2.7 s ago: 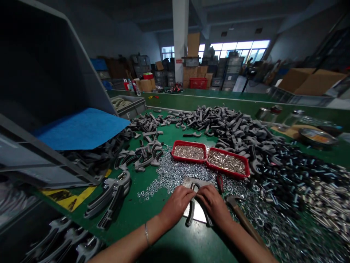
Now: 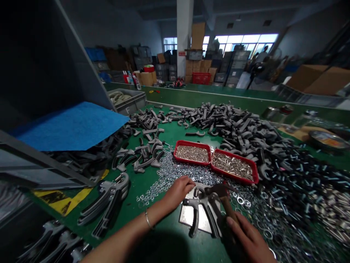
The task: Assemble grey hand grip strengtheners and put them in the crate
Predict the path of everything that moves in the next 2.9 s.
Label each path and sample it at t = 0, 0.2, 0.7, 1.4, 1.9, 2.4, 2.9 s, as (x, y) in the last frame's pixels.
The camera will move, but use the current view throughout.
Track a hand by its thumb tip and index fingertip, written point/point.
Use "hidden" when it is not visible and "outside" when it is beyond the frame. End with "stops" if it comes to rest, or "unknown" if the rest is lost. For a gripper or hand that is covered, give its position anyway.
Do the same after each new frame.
grey hand grip strengthener: (200, 210) (200, 210) (200, 208) (199, 211) (205, 211) (136, 202) (109, 199)
stack of grey grip strengtheners: (107, 200) (107, 200) (107, 200) (107, 200) (107, 200) (107, 200) (94, 212)
wooden-handled hammer: (227, 210) (232, 212) (234, 214) (218, 192) (220, 200) hidden hidden
left hand: (193, 186)/(195, 189) (197, 185)/(198, 189) (198, 190)/(199, 192) (190, 203)/(190, 202) (187, 201)/(188, 202) (127, 196)/(129, 193) (91, 192)/(84, 205)
right hand: (228, 217)/(222, 215) (232, 222)/(226, 215) (232, 223)/(225, 219) (218, 201)/(218, 205) (219, 207)/(218, 209) unknown

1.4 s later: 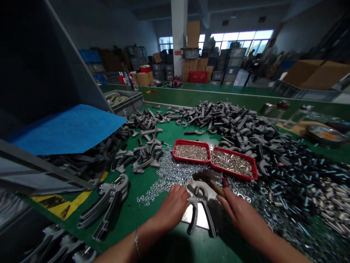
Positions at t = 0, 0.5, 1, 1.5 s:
grey hand grip strengthener: (200, 209) (206, 209) (136, 202) (109, 201)
stack of grey grip strengtheners: (107, 202) (107, 202) (107, 202) (93, 215)
wooden-handled hammer: (218, 189) (220, 197) hidden hidden
left hand: (191, 202)/(191, 201) (187, 199)/(189, 201) (127, 197)/(129, 194) (90, 194)/(84, 208)

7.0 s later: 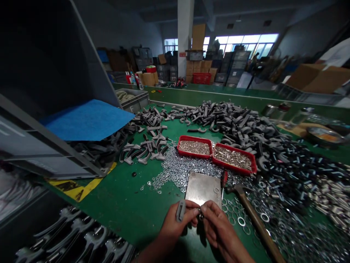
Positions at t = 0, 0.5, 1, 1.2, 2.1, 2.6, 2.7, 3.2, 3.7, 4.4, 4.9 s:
grey gripper handle with slotted head: (180, 211) (180, 215) (175, 217) (184, 212) (233, 247) (211, 225) (212, 230) (208, 237) (205, 210) (192, 210) (202, 205)
steel coil spring: (200, 213) (202, 220) (202, 221) (212, 211) (261, 238) (243, 243) (239, 240) (235, 235) (227, 215) (190, 192) (196, 193)
left hand: (201, 211)/(200, 209) (199, 218)/(200, 216) (196, 223)/(197, 223) (191, 222)/(193, 205) (230, 236)/(235, 243) (229, 227)/(222, 230) (229, 231)/(223, 235) (217, 240)/(216, 232) (209, 215)/(206, 198) (199, 198)/(199, 202) (203, 194)/(204, 196)
right hand: (204, 205)/(205, 213) (207, 219)/(205, 219) (206, 216)/(204, 219) (210, 211)/(211, 212) (258, 236)/(255, 233) (250, 242)/(242, 241) (244, 239)/(239, 241) (238, 237)/(234, 236) (226, 216)/(224, 212) (218, 192)/(219, 197) (209, 197)/(205, 205)

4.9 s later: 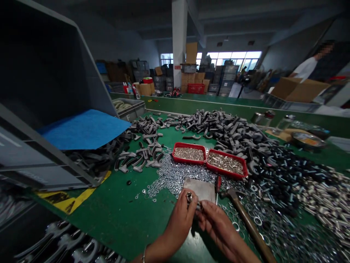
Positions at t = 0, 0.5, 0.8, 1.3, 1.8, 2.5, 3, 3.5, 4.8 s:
grey gripper handle with slotted head: (195, 209) (198, 209) (201, 198) (204, 205) (201, 213) (200, 219) (194, 218) (196, 221) (205, 213)
steel coil spring: (189, 197) (189, 196) (193, 187) (194, 185) (192, 194) (197, 208) (191, 203) (193, 206) (209, 195)
adjustment screw with black knob: hidden hidden (267, 195) (248, 190) (213, 213) (208, 220) (200, 223) hidden (206, 217)
left hand: (195, 198)/(197, 201) (200, 198)/(200, 199) (204, 188)/(204, 195) (202, 185)/(204, 194) (203, 195)/(204, 204) (203, 209)/(203, 212) (198, 209)/(198, 214) (199, 211)/(198, 215) (207, 200)/(208, 201)
right hand: (201, 201)/(197, 209) (204, 220)/(198, 202) (268, 198)/(262, 193) (255, 195)/(252, 191) (216, 221)/(212, 216) (208, 214)/(206, 233) (201, 225)/(197, 239) unknown

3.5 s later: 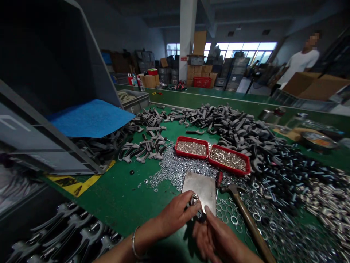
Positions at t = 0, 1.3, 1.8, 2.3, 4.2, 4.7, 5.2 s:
wooden-handled hammer: (246, 214) (246, 214) (246, 214) hidden (239, 199) stops
grey gripper handle with slotted head: (196, 212) (202, 205) hidden hidden (195, 198) hidden hidden
grey gripper handle with curved hook: (195, 132) (195, 132) (195, 132) (195, 132) (195, 132) (197, 131) (198, 126)
steel coil spring: (194, 199) (210, 189) (208, 189) (207, 189) (209, 194) hidden hidden
left hand: (200, 203)/(198, 207) (208, 194)/(209, 195) (227, 157)/(231, 159) (225, 153)/(226, 155) (196, 195)/(197, 174) (195, 131)/(199, 129) (201, 131)/(201, 124)

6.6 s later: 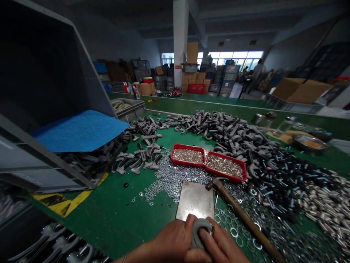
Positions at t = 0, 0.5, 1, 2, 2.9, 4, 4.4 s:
wooden-handled hammer: (238, 210) (238, 210) (238, 210) (238, 210) (228, 194) hidden hidden
grey gripper handle with slotted head: (196, 243) (190, 212) (190, 212) (189, 212) (195, 213) (194, 208) (190, 207)
grey gripper handle with curved hook: (199, 226) (190, 197) (190, 197) (192, 196) (194, 197) (204, 205) (203, 206)
steel coil spring: (211, 229) (202, 202) (202, 202) (202, 201) (202, 204) (194, 188) (193, 189)
adjustment screw with black knob: hidden (201, 220) (201, 220) (201, 219) (199, 221) (187, 203) (183, 197)
left hand: (209, 261)/(197, 232) (205, 181)/(199, 179) (214, 162)/(214, 164) (195, 196)/(193, 199) (198, 218)/(202, 201) (198, 210)/(194, 191) (185, 166)/(187, 167)

